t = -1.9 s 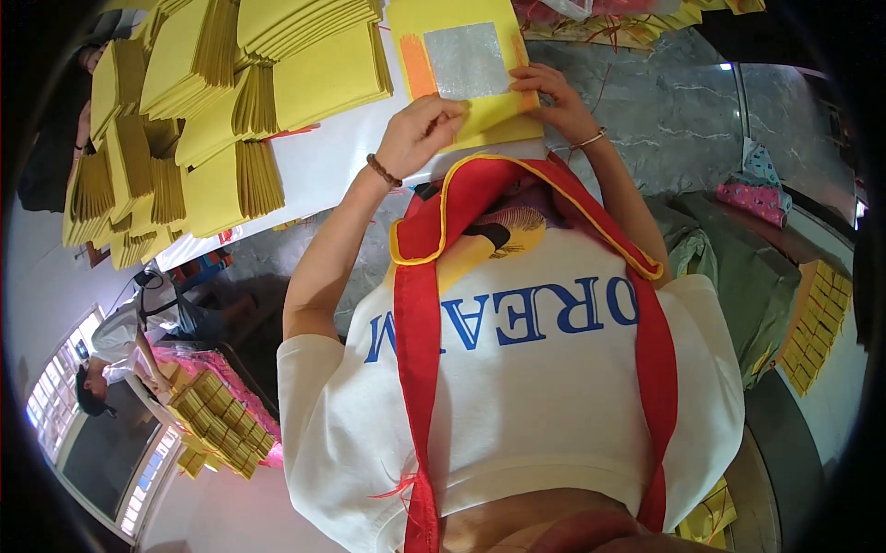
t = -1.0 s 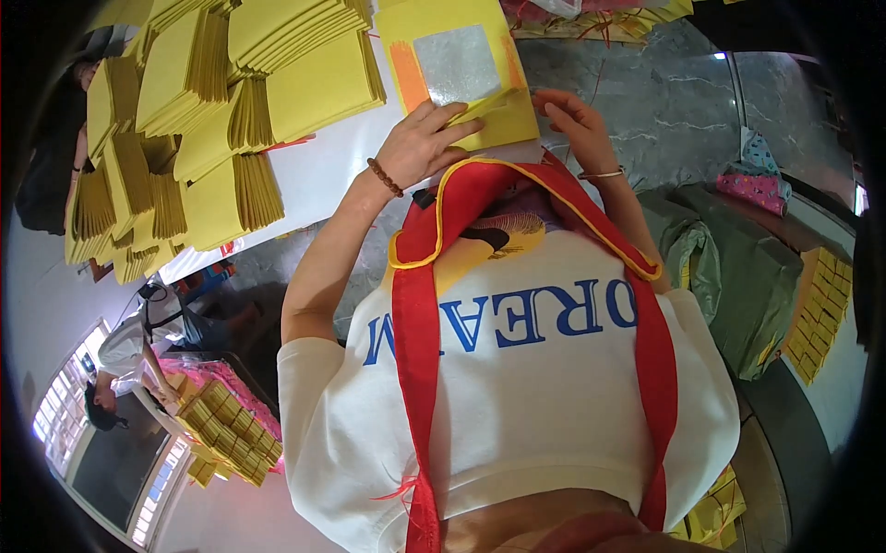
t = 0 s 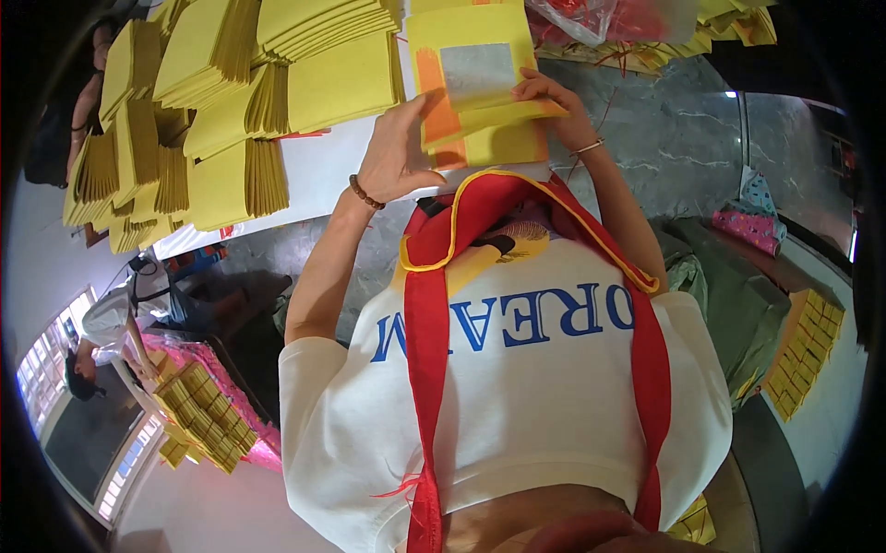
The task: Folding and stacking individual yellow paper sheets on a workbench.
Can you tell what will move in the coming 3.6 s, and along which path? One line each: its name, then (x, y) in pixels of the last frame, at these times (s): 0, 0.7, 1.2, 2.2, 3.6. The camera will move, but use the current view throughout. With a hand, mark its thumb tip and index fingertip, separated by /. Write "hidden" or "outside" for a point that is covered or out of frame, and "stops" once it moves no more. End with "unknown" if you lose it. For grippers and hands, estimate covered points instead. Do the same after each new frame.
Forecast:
yellow paper sheet with silver foil: (478, 83) (486, 120) (481, 104) (477, 104) (350, 80)
left hand: (447, 157)/(430, 97) (440, 162)/(447, 151) (436, 121)/(429, 112) (510, 142)/(503, 93) (338, 101)/(349, 68)
right hand: (525, 108)/(524, 98) (534, 166)/(530, 147) (527, 117)/(530, 94) (521, 116)/(528, 89) (551, 97)/(544, 81)

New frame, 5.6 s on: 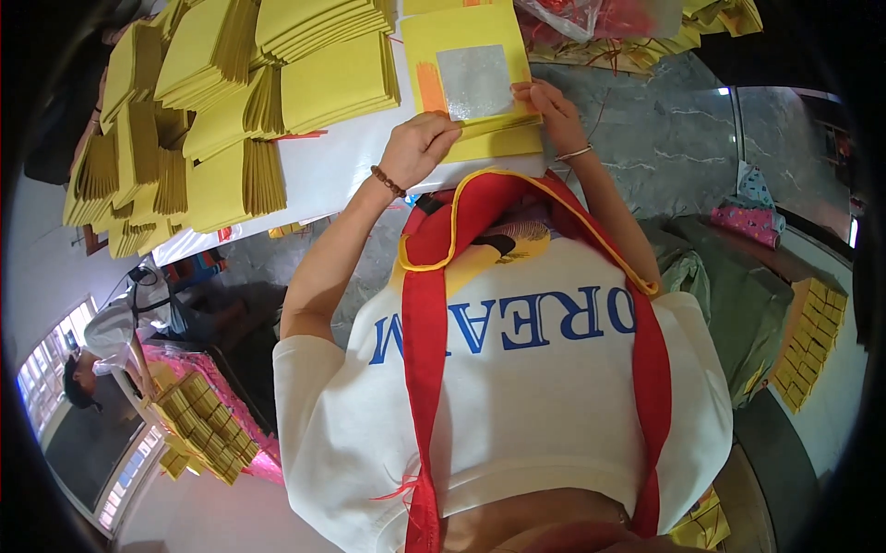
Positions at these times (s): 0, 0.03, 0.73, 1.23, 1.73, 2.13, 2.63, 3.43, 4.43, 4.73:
left hand: (455, 136)/(453, 131) (454, 134)/(452, 130) (448, 118)/(450, 123) (448, 117)/(454, 121) (444, 119)/(454, 123) (450, 134)/(454, 131) (468, 136)/(472, 122) (458, 121)/(459, 126) (480, 161)/(495, 130) (477, 157)/(493, 125)
right hand: (531, 92)/(515, 95) (532, 91)/(515, 94) (524, 114)/(519, 88) (528, 116)/(520, 86) (529, 116)/(521, 85) (527, 120)/(515, 90) (521, 111)/(519, 88) (521, 118)/(517, 86) (555, 95)/(548, 81) (548, 99)/(540, 85)

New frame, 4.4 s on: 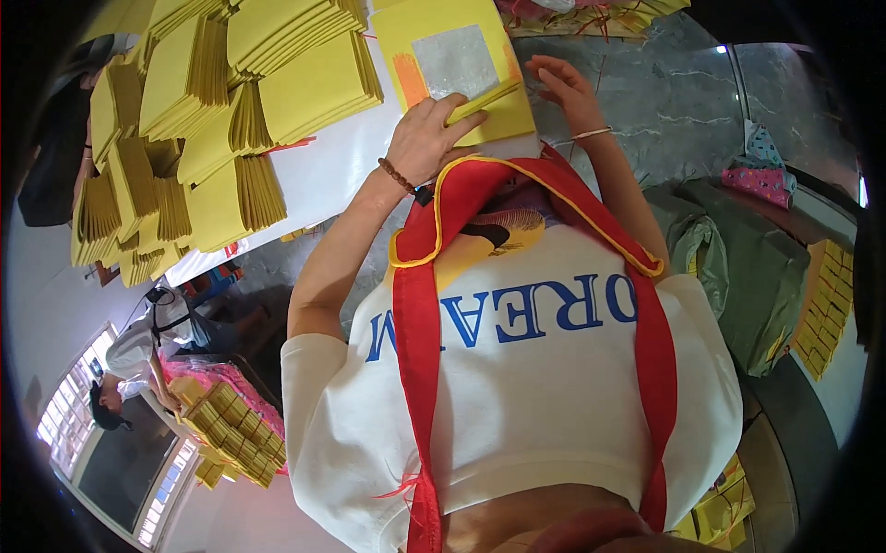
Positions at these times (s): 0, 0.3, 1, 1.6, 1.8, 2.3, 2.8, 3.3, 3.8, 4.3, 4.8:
yellow paper sheet with silver foil: (451, 64) (451, 62) (452, 63) (454, 65) (453, 60) (470, 105) (467, 91) stops
left hand: (473, 149)/(483, 115) (469, 144)/(480, 111) (457, 140)/(457, 129) (390, 127)/(364, 91) (422, 110)/(417, 79) (417, 158)/(434, 140) (423, 115)/(418, 114) (420, 108)/(416, 111) (432, 107)/(412, 78) unknown
right hand: (543, 71)/(534, 57) (535, 76)/(526, 62) (497, 79)/(497, 35) (499, 81)/(488, 64) (504, 77)/(492, 62) (527, 141)/(516, 127) (510, 103)/(509, 75) (505, 100)/(508, 75) (505, 101)/(506, 77) (489, 124)/(493, 84) (494, 128)/(490, 86)

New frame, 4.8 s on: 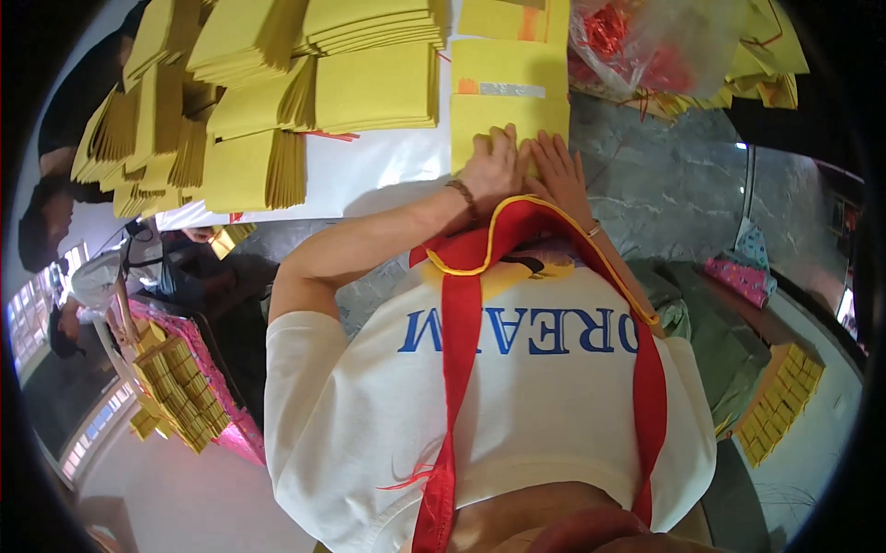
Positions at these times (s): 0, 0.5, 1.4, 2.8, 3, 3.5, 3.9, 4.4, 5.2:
yellow paper sheet with silver foil: (509, 134) (444, 88) (378, 84) stops
yellow paper sheet with silver foil: hidden (510, 123) (510, 123) (510, 123) (510, 123) (511, 119) (510, 117) (509, 116) (520, 146)
left hand: (517, 167)/(521, 136) (428, 125)/(439, 79) (376, 117)/(389, 84) (372, 79)/(362, 58) (459, 157)/(468, 141) (496, 183)/(497, 171) (493, 168)/(490, 164) (490, 157)/(485, 155) (444, 169)/(480, 155)
right hand: (525, 181)/(534, 142) (613, 143)/(589, 124) (576, 143)/(567, 129) (578, 140)/(576, 126) (565, 146)/(566, 132) (559, 148)/(551, 142) (560, 144)/(551, 140) (562, 150)/(555, 140) (554, 178)/(556, 156)

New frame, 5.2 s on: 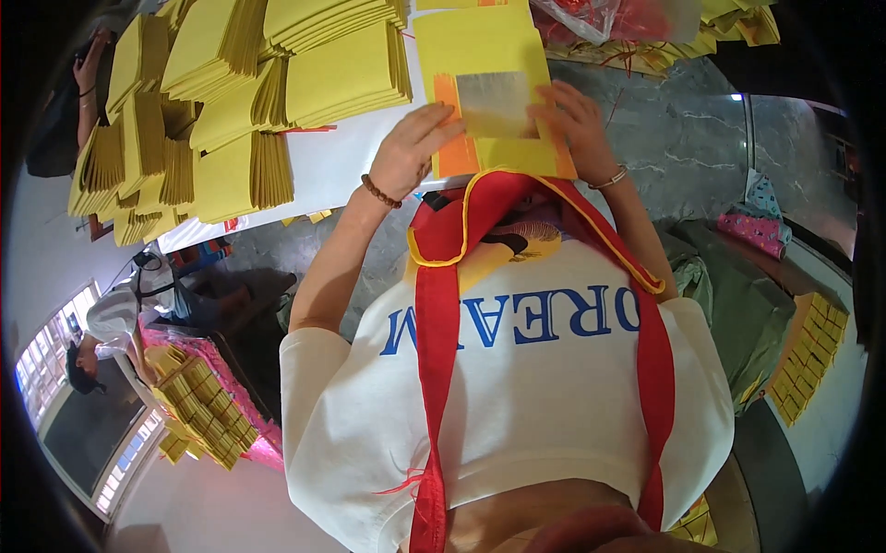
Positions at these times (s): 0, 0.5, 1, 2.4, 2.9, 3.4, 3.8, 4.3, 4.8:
yellow paper sheet with silver foil: (497, 105) (489, 96) (484, 92) (483, 90) (482, 90) (483, 90) (483, 75) (339, 63) (348, 70)
left hand: (425, 142)/(458, 120) (441, 120)/(437, 122) (441, 101)/(433, 99) (506, 116)/(496, 71) (497, 115)/(492, 71) (486, 139)/(495, 89) (455, 96)/(474, 57) (329, 85)/(342, 55) (357, 113)/(357, 64)
right hand: (540, 135)/(537, 111) (527, 121)/(531, 94) (525, 103)/(527, 83) (523, 99)/(527, 81) (495, 128)/(498, 90) (511, 119)/(511, 83) (578, 97)/(571, 80) (568, 99)/(563, 84) (568, 98)/(563, 84)

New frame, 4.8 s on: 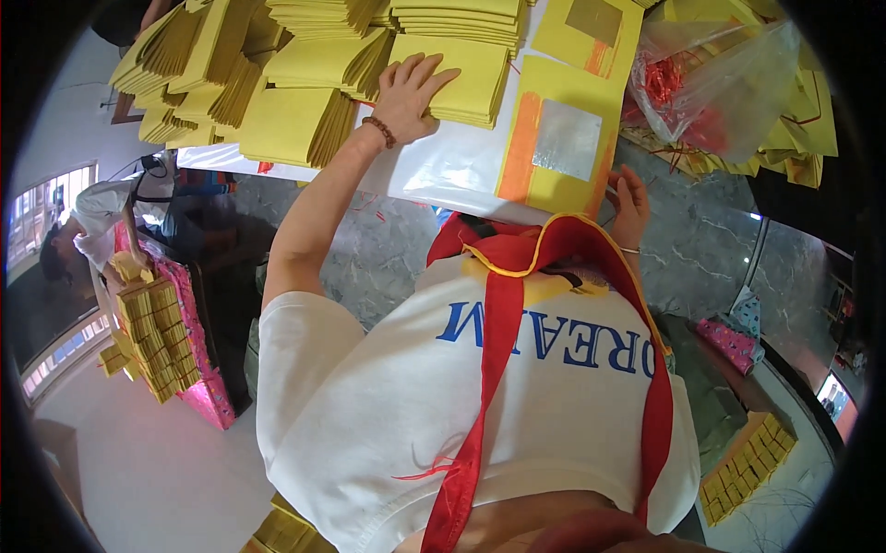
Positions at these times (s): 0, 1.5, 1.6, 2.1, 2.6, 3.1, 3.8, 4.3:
left hand: (433, 116)/(456, 72) (530, 168)/(529, 168) (530, 168)/(528, 168) (530, 156)/(527, 162) (528, 165)/(528, 170) (537, 211)/(561, 190) (543, 181)/(539, 174) (539, 173)/(534, 172)
right hand: (622, 180)/(621, 166) (622, 169)/(598, 159) stops

